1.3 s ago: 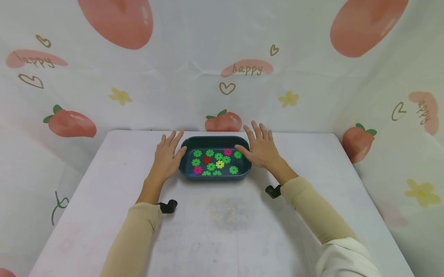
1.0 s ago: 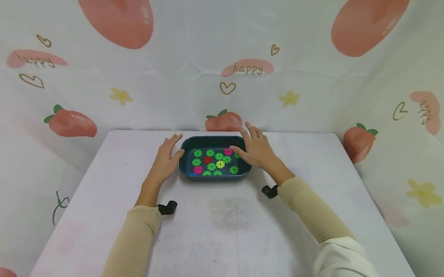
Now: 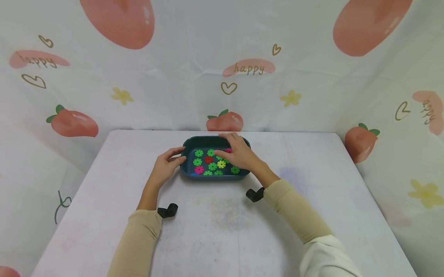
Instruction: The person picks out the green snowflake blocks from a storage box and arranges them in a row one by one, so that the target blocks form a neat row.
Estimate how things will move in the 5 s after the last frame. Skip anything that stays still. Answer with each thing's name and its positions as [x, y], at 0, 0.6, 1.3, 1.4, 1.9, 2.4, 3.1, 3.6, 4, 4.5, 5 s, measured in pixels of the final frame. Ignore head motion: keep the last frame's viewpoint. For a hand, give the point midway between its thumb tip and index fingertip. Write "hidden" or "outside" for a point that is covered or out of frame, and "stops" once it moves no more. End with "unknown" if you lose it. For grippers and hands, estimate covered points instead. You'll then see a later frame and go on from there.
green snowflake block: [198, 162] [198, 162] [198, 162] [198, 162] [197, 162] [196, 162] [198, 153] [204, 148] [212, 145] [225, 142] [238, 142]
right hand: [215, 145] [200, 150] [193, 157] [193, 158] [193, 161] [192, 162] [195, 153] [201, 147] [209, 144] [223, 140] [236, 139]

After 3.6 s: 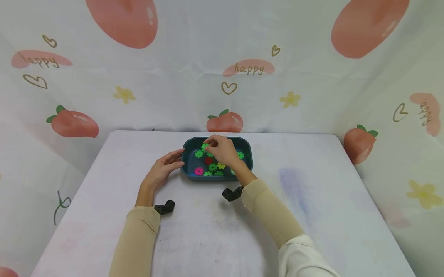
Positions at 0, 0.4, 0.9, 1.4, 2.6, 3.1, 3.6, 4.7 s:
green snowflake block: [205, 147] [213, 144] [226, 142] [238, 141] [263, 151] stops
right hand: [202, 146] [210, 144] [224, 140] [236, 139] [264, 150] [264, 152] [264, 144] [247, 139]

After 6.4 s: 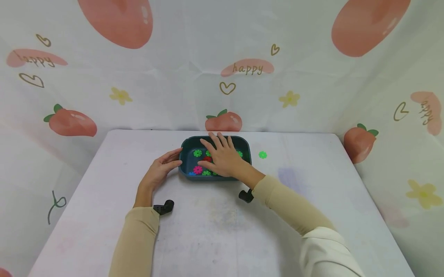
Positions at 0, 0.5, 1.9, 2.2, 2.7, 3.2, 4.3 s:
green snowflake block: [198, 153] [198, 153] [195, 158] [194, 159] [194, 159] [195, 157] [212, 143]
right hand: [197, 151] [191, 151] [191, 157] [191, 159] [192, 159] [193, 156] [210, 141]

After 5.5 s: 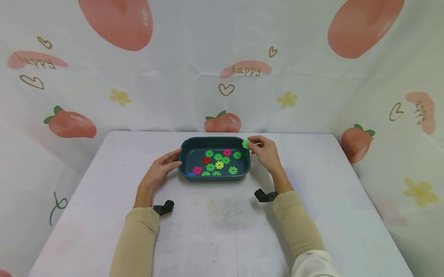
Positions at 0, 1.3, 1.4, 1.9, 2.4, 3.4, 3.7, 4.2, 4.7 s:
green snowflake block: [246, 144] [269, 154] stops
right hand: [245, 141] [271, 151] [271, 152] [268, 153] [268, 148] [254, 139] [245, 140] [231, 144] [216, 147]

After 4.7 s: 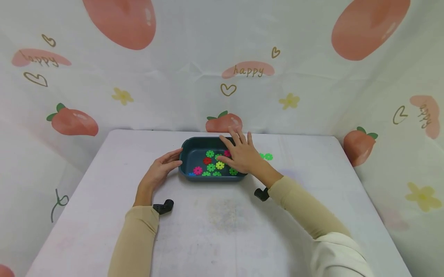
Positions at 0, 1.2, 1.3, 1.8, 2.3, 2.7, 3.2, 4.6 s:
green snowflake block: [207, 173] [207, 173] [207, 173] [207, 173] [206, 173] [206, 171] [209, 159] [247, 142]
right hand: [217, 147] [199, 162] [199, 164] [204, 173] [205, 175] [205, 173] [208, 159] [247, 141]

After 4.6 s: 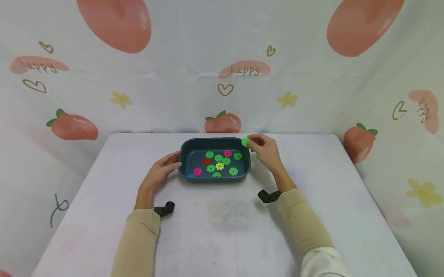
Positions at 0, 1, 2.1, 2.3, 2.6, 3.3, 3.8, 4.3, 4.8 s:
green snowflake block: [246, 142] [269, 146] [276, 155] stops
right hand: [246, 140] [269, 145] [278, 154] [278, 154] [274, 150] [266, 139] [253, 142] [243, 143] [229, 145]

